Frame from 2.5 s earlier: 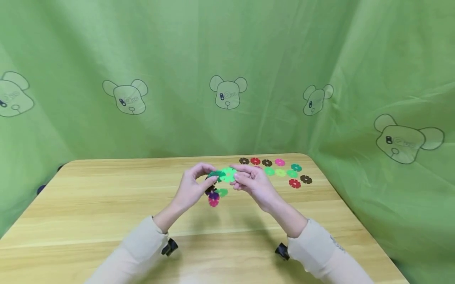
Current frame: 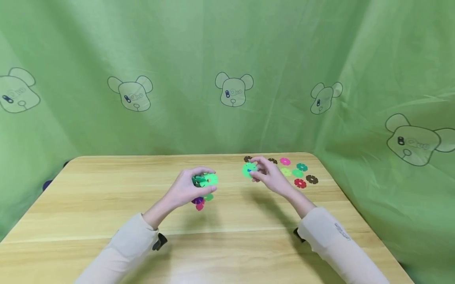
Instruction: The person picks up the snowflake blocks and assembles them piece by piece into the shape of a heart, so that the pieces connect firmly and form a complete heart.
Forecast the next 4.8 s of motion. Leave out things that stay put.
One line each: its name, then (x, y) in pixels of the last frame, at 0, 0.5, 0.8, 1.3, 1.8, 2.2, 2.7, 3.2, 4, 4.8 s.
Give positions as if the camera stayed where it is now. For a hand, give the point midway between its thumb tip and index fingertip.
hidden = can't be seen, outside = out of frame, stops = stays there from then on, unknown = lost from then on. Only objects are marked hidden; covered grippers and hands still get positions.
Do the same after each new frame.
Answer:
multicolored snowflake block assembly: (200, 189) (203, 190) (203, 191) (204, 192) (201, 191) (206, 195) (203, 199) (201, 198) (198, 197) (190, 196)
light green snowflake block: (250, 170) (233, 178) (230, 181) (221, 182) (222, 174) (223, 171) (218, 176) (218, 174) (217, 175) (208, 175)
left hand: (227, 180) (230, 180) (232, 183) (233, 182) (228, 177) (224, 172) (227, 170) (229, 169) (229, 170) (219, 169)
right hand: (259, 168) (245, 175) (242, 179) (236, 179) (237, 171) (239, 168) (235, 172) (234, 172) (233, 174) (269, 169)

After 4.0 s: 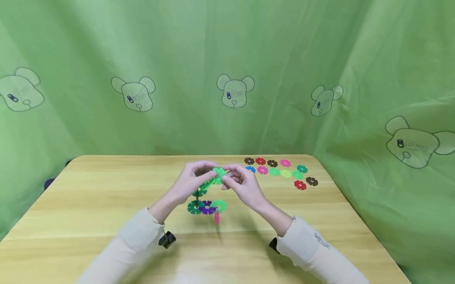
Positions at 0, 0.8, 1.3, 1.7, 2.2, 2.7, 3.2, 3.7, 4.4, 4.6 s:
multicolored snowflake block assembly: (198, 196) (191, 195) (191, 196) (191, 196) (192, 196) (192, 197) (196, 197) (204, 195) (208, 191) (208, 191)
pink snowflake block: (262, 170) (262, 170) (262, 169) (259, 188) (258, 186) (239, 169) (230, 174) (228, 177) (228, 169) (230, 170)
left hand: (229, 170) (219, 169) (221, 170) (222, 171) (223, 172) (223, 172) (228, 178) (230, 180) (232, 175) (232, 175)
right hand: (233, 173) (269, 170) (269, 176) (268, 177) (267, 185) (250, 168) (242, 171) (238, 172) (243, 166) (243, 168)

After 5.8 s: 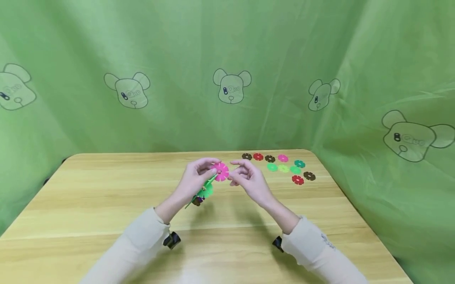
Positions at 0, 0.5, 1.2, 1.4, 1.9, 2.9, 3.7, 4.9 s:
multicolored snowflake block assembly: (203, 192) (198, 194) (195, 195) (195, 195) (195, 204) (198, 208) (202, 209) (200, 199)
light green snowflake block: (210, 180) (205, 180) (203, 182) (202, 182) (204, 190) (207, 196) (212, 198) (209, 189)
pink snowflake block: (220, 171) (215, 172) (212, 173) (212, 174) (214, 182) (216, 189) (223, 192) (220, 184)
red snowflake block: (298, 180) (297, 180) (296, 179) (295, 180) (296, 183) (241, 177) (231, 183) (228, 175)
left hand: (230, 166) (225, 166) (223, 167) (223, 168) (224, 176) (228, 183) (234, 185) (232, 176)
right hand: (243, 168) (287, 160) (303, 180) (303, 181) (306, 184) (252, 173) (244, 181) (240, 176)

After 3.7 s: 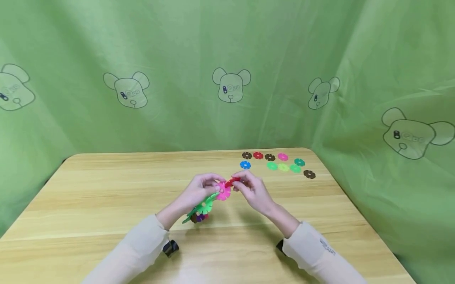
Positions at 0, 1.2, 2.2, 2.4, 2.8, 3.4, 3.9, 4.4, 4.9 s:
multicolored snowflake block assembly: (202, 208) (200, 198) (197, 190) (196, 189) (194, 188) (186, 188) stops
light green snowflake block: (212, 197) (209, 188) (208, 183) (208, 182) (208, 182) (199, 181) (199, 183) stops
pink snowflake block: (223, 191) (220, 183) (218, 177) (218, 176) hidden hidden hidden hidden hidden
red snowflake block: (231, 182) (228, 174) (227, 171) (227, 170) (225, 172) (214, 170) (215, 172) (218, 173) (218, 174)
left hand: (234, 184) (232, 175) (231, 168) (232, 167) (234, 166) (225, 164) (226, 166) (229, 168) (229, 169)
right hand: (244, 180) (240, 175) (239, 169) (238, 169) (237, 170) (272, 159) (284, 170) (284, 172) (284, 175)

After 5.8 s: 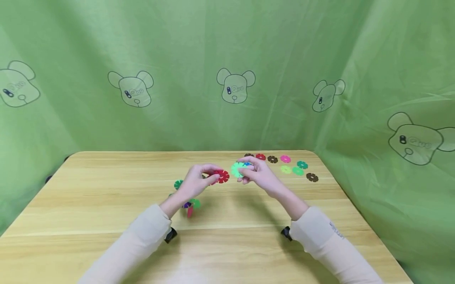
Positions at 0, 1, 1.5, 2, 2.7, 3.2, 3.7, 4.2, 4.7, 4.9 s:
multicolored snowflake block assembly: (187, 191) (186, 188) (189, 187) (206, 169) (219, 135) (210, 142) (192, 180) (195, 198) (188, 198) (185, 197)
light green snowflake block: hidden hidden hidden (216, 170) (239, 143) (226, 151) (196, 188) (200, 206) (197, 210) (196, 213)
pink snowflake block: hidden hidden hidden (226, 171) (248, 149) (238, 158) (201, 198) (204, 216) (203, 221) (200, 222)
red snowflake block: (221, 176) (220, 176) (223, 179) (238, 170) (258, 154) (244, 163) (208, 207) (210, 222) (208, 228) (205, 230)
light green snowflake block: (240, 170) (231, 174) (235, 180) (250, 174) (270, 161) (255, 169) (211, 219) (213, 237) (213, 241) (210, 244)
left hand: (233, 173) (233, 173) (236, 175) (224, 161) (198, 165) (201, 162) (206, 154) (227, 166) (227, 162) (227, 169)
right hand: (249, 166) (245, 169) (242, 178) (255, 171) (271, 156) (256, 168) (237, 184) (224, 186) stops

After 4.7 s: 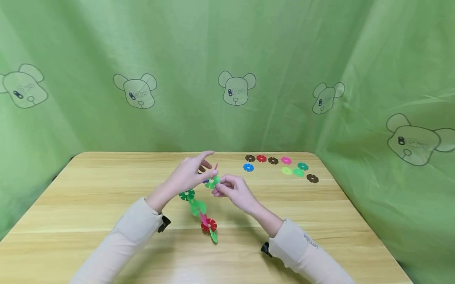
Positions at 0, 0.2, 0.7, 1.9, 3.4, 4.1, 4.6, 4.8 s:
multicolored snowflake block assembly: (190, 196) (187, 196) (186, 194) (194, 188) (188, 185) (183, 171) stops
light green snowflake block: (198, 209) (198, 211) (194, 206) (196, 192) hidden hidden hidden hidden
pink snowflake block: (204, 219) (202, 221) (198, 216) (197, 201) (190, 208) hidden hidden hidden
red snowflake block: (209, 226) (206, 228) (201, 224) (202, 206) (191, 217) (189, 208) stops
light green snowflake block: (214, 236) (210, 238) (205, 234) (204, 215) (192, 228) (185, 217) stops
blue snowflake block: (248, 167) (248, 167) (248, 167) hidden (236, 159) (228, 160) stops
left hand: (228, 162) (228, 169) (231, 172) (226, 167) (225, 171) (229, 171) stops
right hand: (227, 185) (226, 187) (226, 184) (251, 167) (248, 156) (240, 157) stops

